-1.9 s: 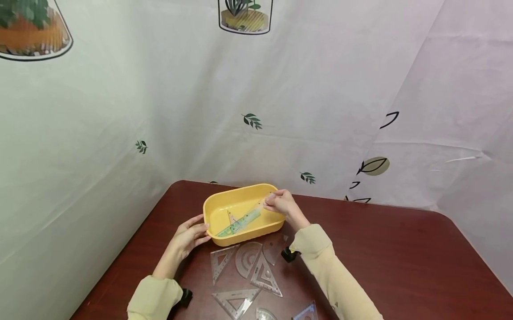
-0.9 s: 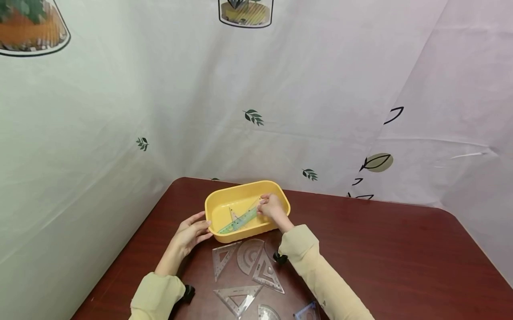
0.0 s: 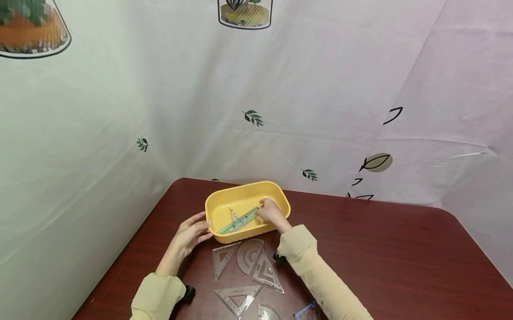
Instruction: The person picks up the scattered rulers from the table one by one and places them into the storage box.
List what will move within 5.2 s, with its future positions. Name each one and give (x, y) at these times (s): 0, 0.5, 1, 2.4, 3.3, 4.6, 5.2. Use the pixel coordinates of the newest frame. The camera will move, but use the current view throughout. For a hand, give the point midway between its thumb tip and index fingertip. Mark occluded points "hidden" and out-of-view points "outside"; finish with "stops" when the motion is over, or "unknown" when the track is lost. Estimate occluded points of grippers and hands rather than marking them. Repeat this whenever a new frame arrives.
right hand: (254, 208) (252, 199) (253, 201) (292, 253) (308, 298) outside outside

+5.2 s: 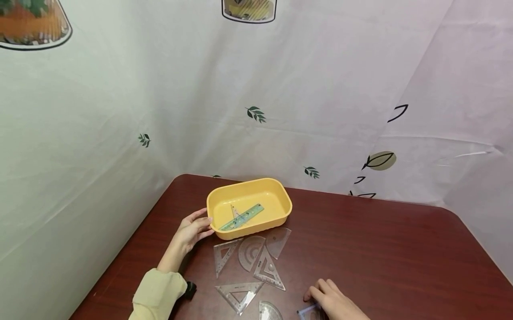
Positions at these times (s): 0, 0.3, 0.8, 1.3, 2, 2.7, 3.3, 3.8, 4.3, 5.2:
blue transparent set square: (309, 312) (309, 314) (313, 310) (318, 310) (317, 305) (303, 257) (278, 227) (263, 208) (255, 204) (251, 213)
right hand: (304, 319) (303, 319) (312, 311) (319, 318) (317, 300) (304, 250) (283, 222) (267, 202) (259, 199) (255, 207)

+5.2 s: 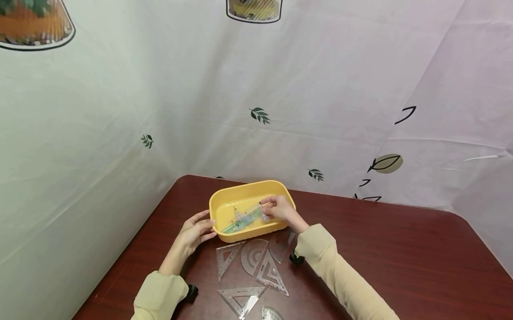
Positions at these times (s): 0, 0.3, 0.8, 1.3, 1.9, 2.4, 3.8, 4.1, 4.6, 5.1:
right hand: (258, 209) (257, 211) (257, 212) (258, 207) (258, 202) (258, 210) (265, 272) (267, 296) (264, 318) outside

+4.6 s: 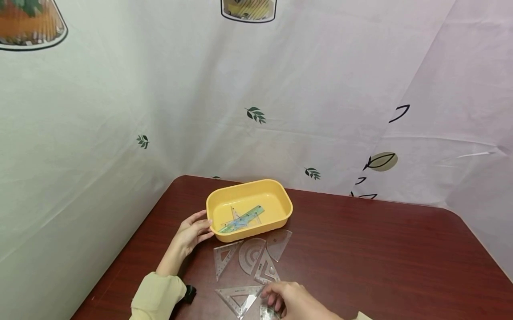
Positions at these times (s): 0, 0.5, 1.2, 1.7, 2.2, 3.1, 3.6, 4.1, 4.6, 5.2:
clear plastic protractor: (269, 313) (266, 314) (266, 314) (264, 313) (266, 311) (268, 306) (258, 288) (250, 256) (244, 233) (241, 214)
right hand: (261, 317) outside outside (259, 316) (257, 318) (260, 307) (252, 278) (246, 245) (243, 222) (240, 205)

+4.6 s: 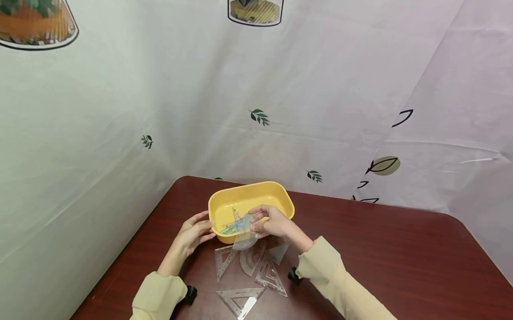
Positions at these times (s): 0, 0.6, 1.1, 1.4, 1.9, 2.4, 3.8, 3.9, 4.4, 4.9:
clear plastic protractor: (246, 234) (243, 216) stops
right hand: (245, 223) (242, 207) (245, 203) (246, 205) (245, 209) (244, 203) (274, 225) (276, 228) (280, 239) (279, 245)

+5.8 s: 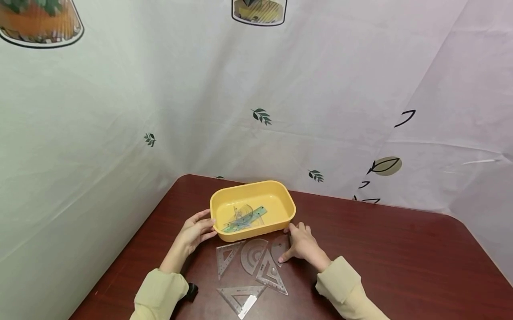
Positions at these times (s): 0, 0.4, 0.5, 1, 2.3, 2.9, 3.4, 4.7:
clear plastic protractor: (281, 247) (285, 250) (286, 251) (288, 251) (294, 249) (278, 227) (268, 213) (262, 215)
right hand: (280, 251) (284, 254) (284, 256) (287, 258) (288, 243) (275, 219) (268, 204) (261, 208)

